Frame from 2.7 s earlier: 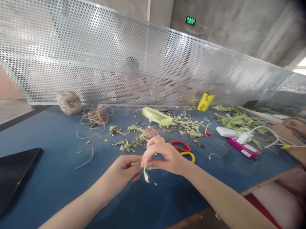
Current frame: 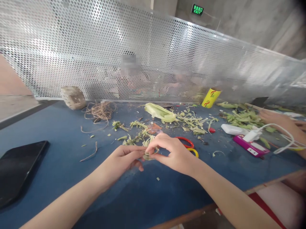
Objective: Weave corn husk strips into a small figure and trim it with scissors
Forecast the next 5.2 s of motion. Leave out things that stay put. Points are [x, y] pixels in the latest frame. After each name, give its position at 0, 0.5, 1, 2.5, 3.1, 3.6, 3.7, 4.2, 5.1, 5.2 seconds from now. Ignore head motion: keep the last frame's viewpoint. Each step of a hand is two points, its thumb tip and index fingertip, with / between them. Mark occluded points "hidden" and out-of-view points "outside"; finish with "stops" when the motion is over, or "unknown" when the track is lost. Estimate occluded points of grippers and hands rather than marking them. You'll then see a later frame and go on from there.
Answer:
pale green woven corn husk strips: [148, 155] [149, 149] [149, 144] [146, 148] [143, 143] [141, 140] [140, 144] [145, 148] [140, 146] [140, 143]
left hand: [148, 152]/[156, 153] [147, 152]/[153, 153] [146, 151]/[151, 158] [145, 147]/[144, 151] [143, 143]/[141, 147] [143, 144]/[142, 141] [144, 146]/[142, 142] [144, 149]/[146, 144] [145, 143]/[143, 142] [144, 141]/[143, 140]
right hand: [152, 156]/[148, 155] [151, 154]/[146, 141] [149, 153]/[149, 138] [206, 117]/[207, 115] [218, 97]/[214, 99] [149, 140]/[140, 131] [147, 144]/[137, 136] [146, 139]/[147, 140] [145, 152]/[142, 138] [142, 157]/[143, 136]

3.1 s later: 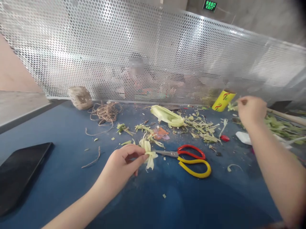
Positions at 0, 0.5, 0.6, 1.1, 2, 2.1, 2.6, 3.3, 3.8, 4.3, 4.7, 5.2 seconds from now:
pale green woven corn husk strips: [150, 155] [147, 151] [146, 156] [152, 162] [146, 160] [146, 155] [148, 149] [144, 151] [146, 153] [150, 154] [152, 157] [144, 154]
left hand: [149, 155]/[147, 158] [149, 157]/[148, 152] [151, 160]/[149, 153] [151, 163]/[153, 156] [152, 157]/[150, 153] [151, 154]/[149, 151] [151, 152]/[150, 147] [148, 151]/[144, 146] [150, 151]/[150, 152] [151, 161]/[150, 149] [158, 163]/[154, 149] [148, 155]/[145, 149]
right hand: [237, 102]/[232, 103] [156, 151]/[147, 140] [154, 157]/[143, 147] [154, 151]/[155, 152] [153, 171]/[149, 149] [149, 172]/[149, 146] [155, 160]/[152, 154] [147, 171]/[138, 163] [152, 172]/[148, 171] [159, 169]/[157, 168] [155, 155]/[156, 164] [160, 160]/[153, 155]

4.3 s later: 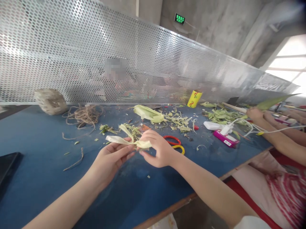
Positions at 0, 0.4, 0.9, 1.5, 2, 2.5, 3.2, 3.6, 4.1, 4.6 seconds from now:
pale green woven corn husk strips: [133, 142] [134, 144] [128, 143] [124, 142] [124, 143] [124, 144] [129, 148] [132, 149] [133, 147] [131, 145]
left hand: [134, 148]/[132, 139] [139, 147]/[136, 139] [131, 143]/[128, 140] [133, 145]/[132, 147] [133, 144]/[128, 140] [135, 147]/[131, 144] [134, 147]/[130, 142] [137, 150]/[133, 145] [136, 152]/[136, 148] [135, 151]/[134, 143]
right hand: [140, 152]/[139, 152] [137, 142]/[139, 150] [141, 146]/[135, 141] [137, 147]/[135, 149] [135, 151]/[132, 152] [137, 141]/[140, 142] [141, 147]/[133, 147] [138, 152]/[140, 152] [136, 151]/[136, 153] [135, 153]/[138, 151]

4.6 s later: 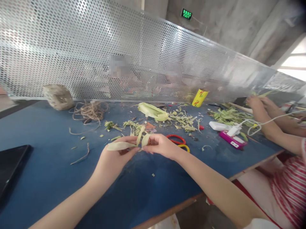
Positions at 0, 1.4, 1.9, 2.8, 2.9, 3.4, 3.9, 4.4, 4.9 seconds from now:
left hand: [140, 149]/[140, 141] [139, 143]/[140, 139] [138, 144]/[137, 139] [138, 145]/[133, 142] [139, 146]/[134, 143] [141, 146]/[134, 142] [136, 144]/[131, 143] [139, 145]/[132, 142] [140, 148]/[138, 143]
right hand: [141, 151]/[144, 149] [142, 150]/[146, 154] [145, 147]/[144, 145] [146, 150]/[143, 152] [147, 149]/[142, 150] [140, 164]/[141, 150] [151, 145]/[144, 146] [144, 150]/[144, 152] [145, 147]/[144, 148]

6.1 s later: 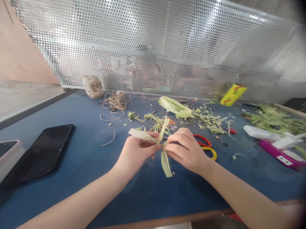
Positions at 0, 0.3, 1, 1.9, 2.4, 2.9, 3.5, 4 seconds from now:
pale green woven corn husk strips: [160, 144] [160, 141] [163, 140] [161, 145] [165, 150] [171, 161] [169, 154] [168, 153]
left hand: [164, 146]/[161, 138] [164, 147]/[164, 139] [168, 144]/[169, 145] [168, 149]/[166, 145] [170, 153]/[164, 164] [176, 160]/[178, 151] [170, 157]/[167, 139] [168, 164]/[172, 142]
right hand: [168, 150]/[164, 151] [164, 147]/[167, 147] [164, 145]/[171, 143] [168, 150]/[162, 147] [173, 147]/[165, 146] [169, 158]/[167, 159] [170, 158]/[170, 159] [172, 154]/[173, 157]

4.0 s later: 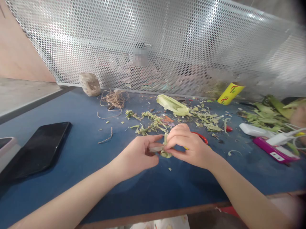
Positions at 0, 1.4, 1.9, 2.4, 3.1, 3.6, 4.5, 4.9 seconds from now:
pale green woven corn husk strips: [164, 149] [164, 149] [163, 142] [164, 142] [168, 142] [163, 136] stops
left hand: [163, 159]/[168, 139] [164, 157]/[168, 148] [165, 151]/[163, 127] unknown
right hand: [167, 150]/[168, 153] [167, 156]/[159, 147] [162, 137]/[156, 142] [158, 153]/[156, 147] [163, 143]/[162, 141] [166, 140]/[167, 132] [164, 144]/[165, 132] [161, 142]/[160, 140]

